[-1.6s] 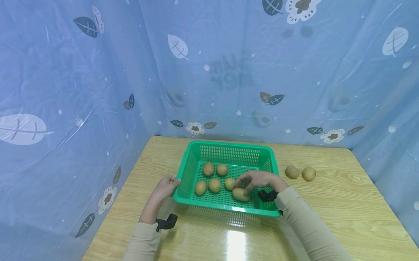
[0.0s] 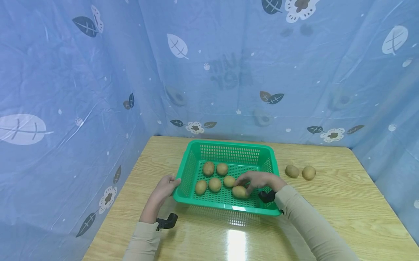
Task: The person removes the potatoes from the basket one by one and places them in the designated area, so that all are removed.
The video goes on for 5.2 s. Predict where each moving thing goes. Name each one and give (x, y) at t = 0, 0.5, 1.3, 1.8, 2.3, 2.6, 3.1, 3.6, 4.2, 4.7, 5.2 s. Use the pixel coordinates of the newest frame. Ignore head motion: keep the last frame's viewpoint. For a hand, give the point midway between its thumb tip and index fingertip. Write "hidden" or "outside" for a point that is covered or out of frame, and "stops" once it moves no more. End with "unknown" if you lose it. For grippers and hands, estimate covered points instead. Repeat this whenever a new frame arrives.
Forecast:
oblong yellow-brown potato: (240, 192) (240, 193) (240, 194) (240, 191) (237, 186) (238, 184) (237, 180) (239, 170) (248, 164) (268, 157) (290, 157)
right hand: (241, 191) (241, 193) (241, 195) (241, 192) (238, 186) (237, 183) (237, 180) (240, 170) (249, 164) (269, 156) (294, 156)

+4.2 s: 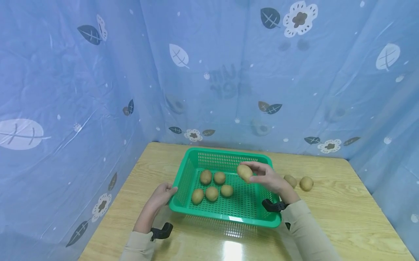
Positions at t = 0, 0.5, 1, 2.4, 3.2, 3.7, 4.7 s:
oblong yellow-brown potato: (245, 173) (266, 166) (288, 167) (321, 186) stops
right hand: (247, 172) (267, 165) (291, 165) (326, 184) (330, 184) (335, 183) (311, 158)

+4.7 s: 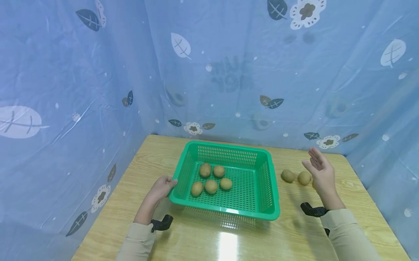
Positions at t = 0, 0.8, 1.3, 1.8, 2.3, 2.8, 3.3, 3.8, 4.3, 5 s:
small yellow potato: (226, 184) (226, 184) (226, 184) (226, 184) (226, 184) (226, 184) (226, 184) (227, 184) (225, 183) (226, 174)
right hand: (311, 154) (268, 143) (237, 151) (224, 166) (224, 177) (225, 179) (226, 182) (225, 184) (224, 183) (224, 174)

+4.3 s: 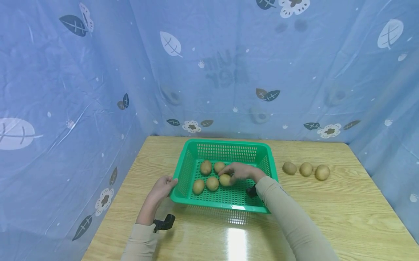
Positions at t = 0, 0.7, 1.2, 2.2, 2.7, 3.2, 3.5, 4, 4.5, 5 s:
small yellow potato: (225, 180) (225, 170) (227, 161) (244, 148) (277, 143) (309, 155) (327, 164) (339, 174) stops
right hand: (225, 180) (224, 171) (226, 161) (244, 147) (279, 142) (313, 153) (332, 160) (345, 172) stops

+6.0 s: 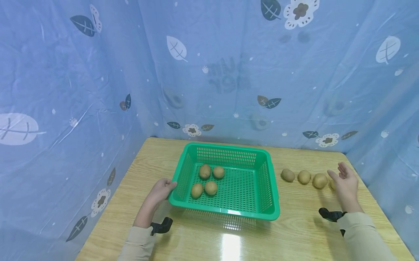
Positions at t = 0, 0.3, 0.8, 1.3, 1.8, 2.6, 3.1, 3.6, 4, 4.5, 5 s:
round brown potato: (219, 173) (219, 173) (219, 173) (219, 173) (219, 173) (219, 173) (219, 173) (219, 172) (219, 171) (218, 169) (221, 158)
right hand: (340, 166) (326, 156) (294, 144) (264, 139) (241, 138) (220, 155) (219, 165) (218, 170) (218, 171) (218, 169) (220, 158)

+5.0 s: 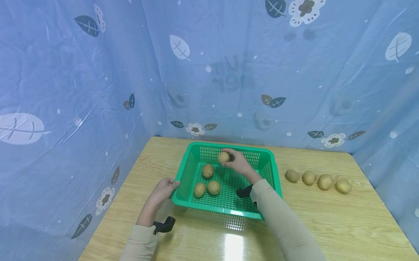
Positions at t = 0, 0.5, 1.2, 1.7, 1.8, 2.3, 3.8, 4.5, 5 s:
round brown potato: (224, 157) (228, 150) (238, 144) (256, 144) (261, 144) (290, 152) (293, 190) stops
right hand: (223, 157) (227, 149) (237, 142) (257, 143) (262, 143) (292, 150) (295, 187) (297, 187) (303, 183)

